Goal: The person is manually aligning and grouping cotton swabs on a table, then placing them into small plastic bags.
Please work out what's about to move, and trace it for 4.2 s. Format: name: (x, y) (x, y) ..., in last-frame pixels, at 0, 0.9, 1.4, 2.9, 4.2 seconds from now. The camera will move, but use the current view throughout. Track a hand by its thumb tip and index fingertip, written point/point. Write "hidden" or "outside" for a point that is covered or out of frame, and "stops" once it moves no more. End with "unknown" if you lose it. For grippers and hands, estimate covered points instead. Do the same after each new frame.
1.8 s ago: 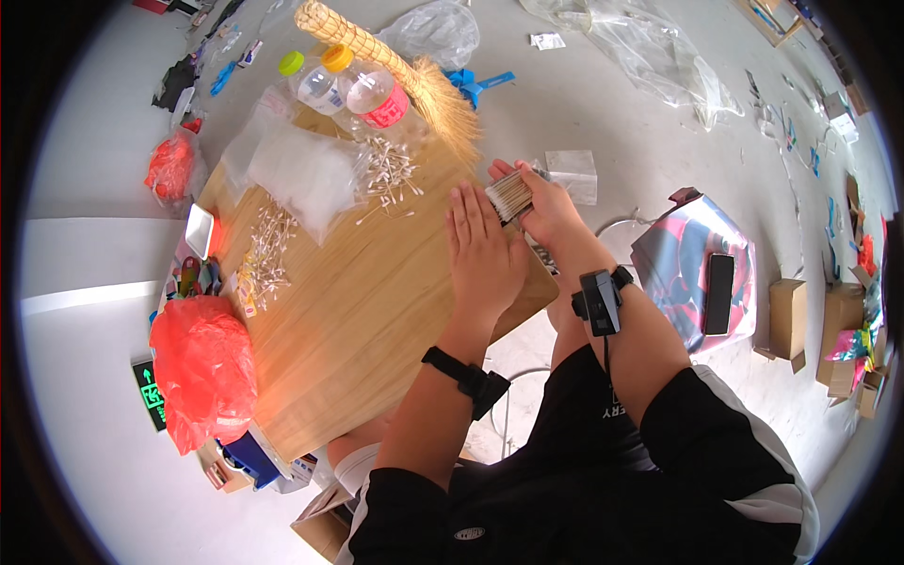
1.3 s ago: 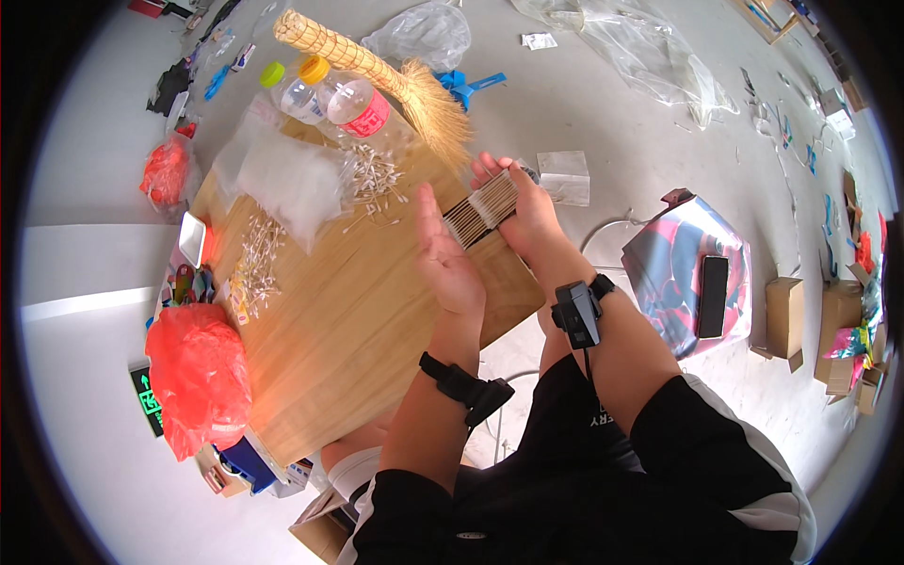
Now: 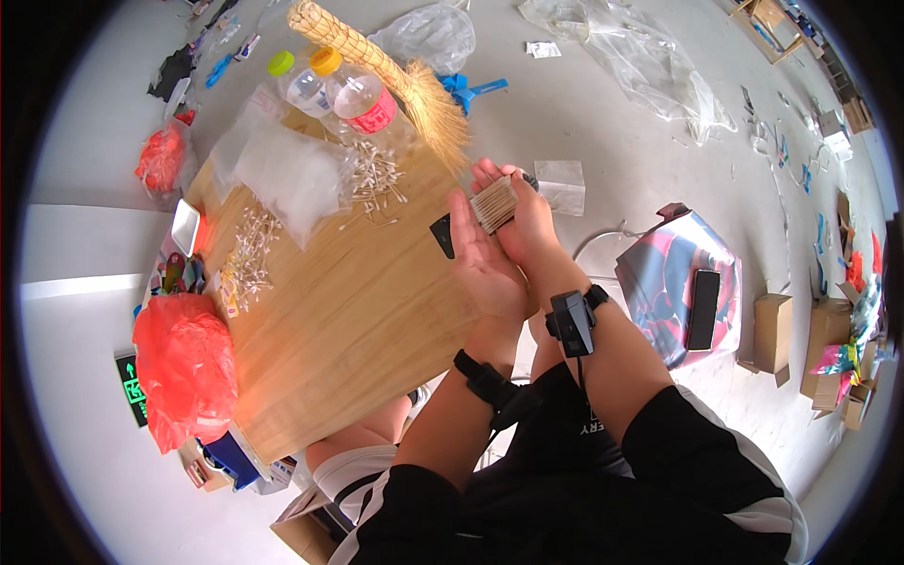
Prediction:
left hand: (450, 237)/(467, 193) (323, 273)/(314, 261) (280, 280)/(270, 287) (302, 293)/(298, 292) (318, 297)/(305, 292)
right hand: (515, 171)/(505, 168) (503, 188)/(501, 179) (377, 273)/(380, 280) (374, 267)/(381, 271) (367, 268)/(373, 275)

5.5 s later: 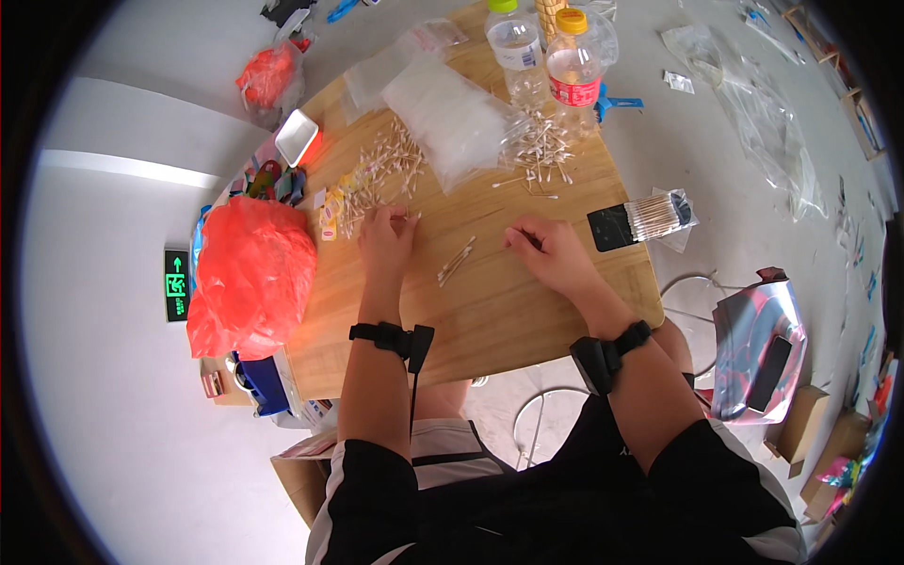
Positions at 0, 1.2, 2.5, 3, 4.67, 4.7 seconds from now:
left hand: (417, 218)/(398, 214) (402, 244)/(396, 247) (449, 246)/(448, 244) (432, 196)/(425, 192) (427, 188)/(418, 188) (426, 190)/(418, 191)

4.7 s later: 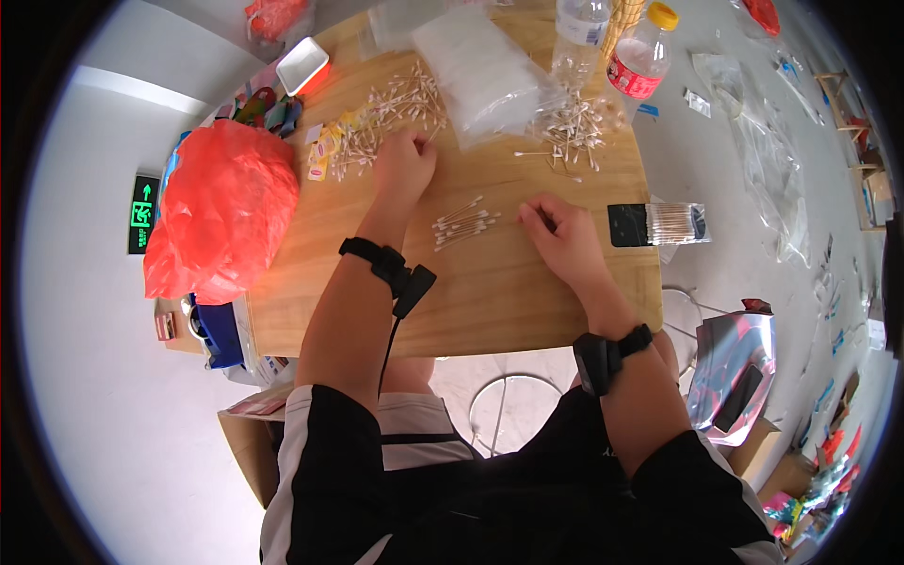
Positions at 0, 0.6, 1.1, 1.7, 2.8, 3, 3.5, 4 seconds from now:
left hand: (433, 145)/(423, 144) (371, 188)/(375, 191) (414, 204)/(408, 203) (445, 207)/(439, 193) (457, 224)/(447, 198) stops

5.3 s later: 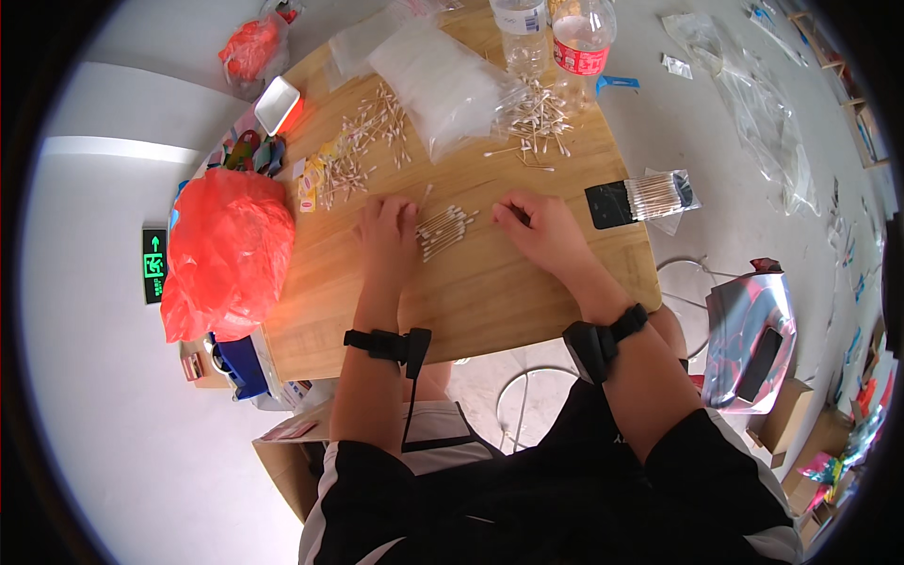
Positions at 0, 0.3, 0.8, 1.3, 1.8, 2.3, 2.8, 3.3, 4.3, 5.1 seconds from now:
row of wooden cotton swabs: (445, 230) (448, 231) (446, 234) (447, 233) (441, 235) (442, 234) (456, 232) (460, 231) (464, 233) hidden
left hand: (412, 212)/(404, 207) (449, 233)/(436, 215) (450, 243)/(415, 199) (384, 243)/(407, 196) (373, 249)/(403, 199) (427, 235)/(403, 196) (476, 251)/(448, 208) (478, 249)/(447, 201) (489, 264)/(456, 213) (608, 258)/(573, 188)
right hand: (499, 211)/(502, 217) (498, 212)/(502, 215) (517, 197)/(496, 186) (493, 188)/(470, 166) (496, 187)/(466, 168) (507, 185)/(484, 164) (505, 251)/(500, 205) (477, 257)/(470, 208) (482, 276)/(478, 225) (673, 169)/(657, 157)

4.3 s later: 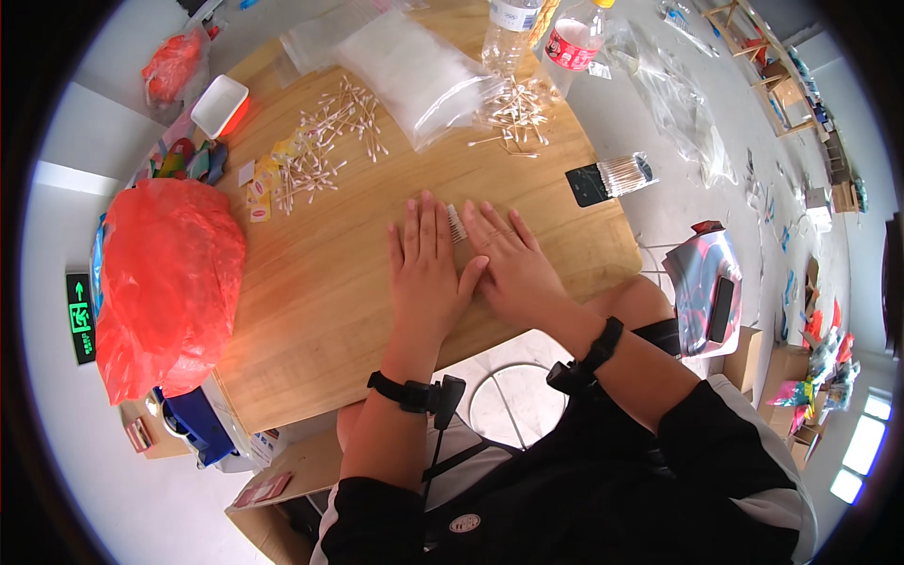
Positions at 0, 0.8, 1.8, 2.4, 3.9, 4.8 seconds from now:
small clear plastic bag of cotton swabs: (626, 174) (604, 172) (588, 180) (589, 181) (597, 176) (612, 173)
row of wooden cotton swabs: (455, 223) hidden hidden hidden (621, 175) (621, 173)
left hand: (480, 255)/(439, 205) (586, 235)/(551, 173) (612, 226)/(575, 164) unknown
right hand: (473, 268)/(465, 215) (630, 152)/(611, 144) (610, 160)/(603, 152) (610, 160)/(601, 152) (620, 157)/(613, 151) (621, 156)/(609, 151)

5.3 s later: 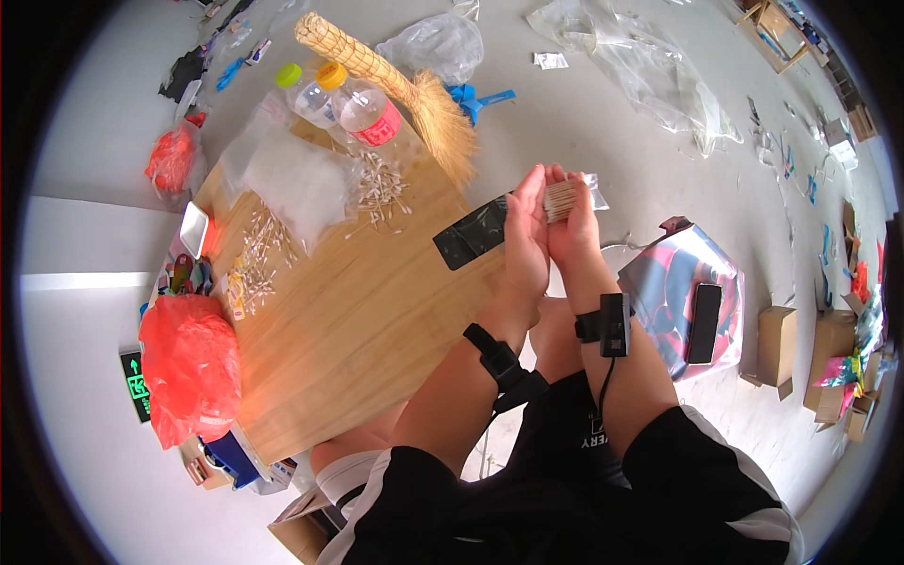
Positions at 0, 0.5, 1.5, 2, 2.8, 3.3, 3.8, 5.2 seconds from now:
small clear plastic bag of cotton swabs: (568, 198) (560, 222) outside (324, 546) (328, 552) (330, 562) (361, 558) (375, 556)
left hand: (503, 195)/(544, 168) (553, 291)/(508, 244) outside (336, 556)/(309, 529) outside/(327, 542) outside/(327, 552) outside/(358, 548) (389, 564)/(378, 550)
right hand: (578, 174)/(565, 175) (587, 207)/(560, 195) outside unknown

